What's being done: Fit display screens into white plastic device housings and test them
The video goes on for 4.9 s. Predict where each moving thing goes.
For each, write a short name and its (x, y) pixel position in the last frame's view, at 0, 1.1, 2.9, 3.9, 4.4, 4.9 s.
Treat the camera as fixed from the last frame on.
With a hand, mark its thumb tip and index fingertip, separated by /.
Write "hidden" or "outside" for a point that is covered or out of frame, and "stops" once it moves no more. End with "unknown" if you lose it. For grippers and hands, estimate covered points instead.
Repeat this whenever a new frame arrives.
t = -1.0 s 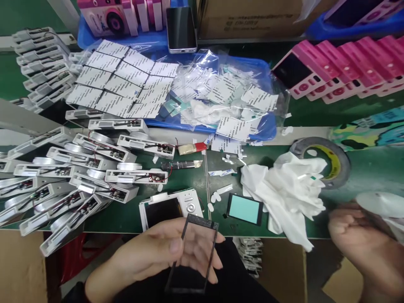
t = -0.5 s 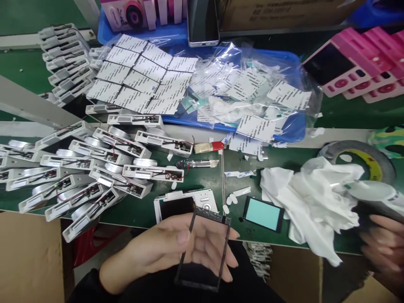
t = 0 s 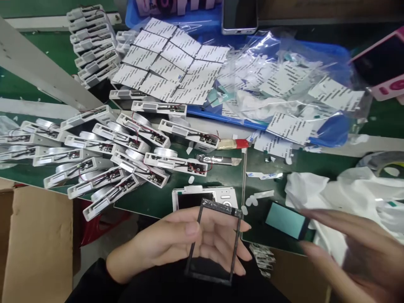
black-framed clear screen cover: (214, 242) (192, 247) (160, 221) (164, 216) (151, 221) (137, 228)
left hand: (195, 225)/(246, 229) (172, 234)/(238, 239) (152, 245)/(173, 199) (162, 241)/(173, 197) unknown
right hand: (281, 230)/(287, 203) (221, 220)/(217, 182) (196, 185)/(187, 184) unknown

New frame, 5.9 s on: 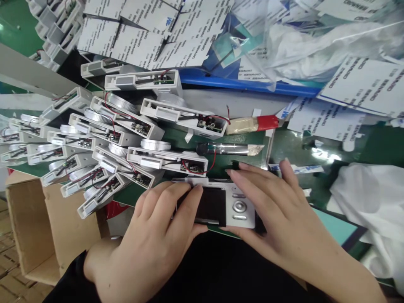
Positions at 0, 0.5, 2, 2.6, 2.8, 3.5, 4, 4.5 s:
black-framed clear screen cover: (208, 205) (209, 203) (204, 203) (201, 204) (203, 209) (199, 236) (196, 236) (195, 235)
white camera housing: (216, 205) (216, 204) (218, 207) (221, 209) (226, 213) (227, 211) (221, 210) (221, 210)
left hand: (201, 218)/(198, 189) (203, 217)/(199, 186) (199, 249)/(197, 210) (178, 201)/(184, 173) (181, 204)/(186, 178) (181, 232)/(179, 204) (179, 224)/(175, 205) (175, 218)/(176, 205)
right hand: (229, 211)/(224, 174) (228, 211)/(224, 175) (229, 211)/(218, 194) (230, 209)/(215, 196) (231, 213)/(215, 202) (219, 220)/(230, 205) (203, 226)/(220, 196) (236, 225)/(229, 182)

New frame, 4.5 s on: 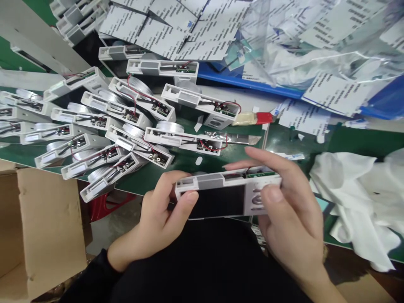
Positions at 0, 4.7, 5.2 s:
black-framed clear screen cover: (216, 203) (207, 226) hidden
white camera housing: (227, 192) (206, 209) (207, 208)
left hand: (193, 193)/(193, 181) (193, 241)/(202, 196) (174, 219)/(196, 194)
right hand: (254, 188)/(248, 152) (211, 239)/(196, 203) (228, 217)/(213, 180)

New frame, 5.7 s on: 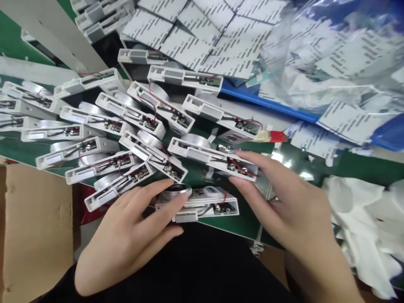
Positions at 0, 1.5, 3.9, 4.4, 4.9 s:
white camera housing: (199, 205) (191, 252) (200, 204) (200, 208) (201, 211)
white camera housing: (213, 157) (281, 223) (218, 163) stops
left hand: (169, 218)/(182, 197) (300, 273)/(284, 205) (165, 214)/(175, 206) (183, 224)/(185, 195) (182, 211)/(188, 195)

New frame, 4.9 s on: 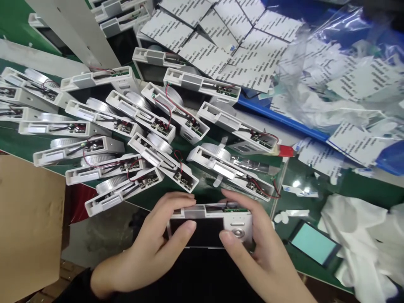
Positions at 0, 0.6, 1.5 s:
white camera housing: (211, 225) (211, 226) (239, 247)
left hand: (189, 221)/(197, 206) (205, 227)/(195, 211) (221, 263)/(212, 236)
right hand: (222, 225)/(220, 191) (220, 216)/(218, 202) (236, 247)/(225, 227)

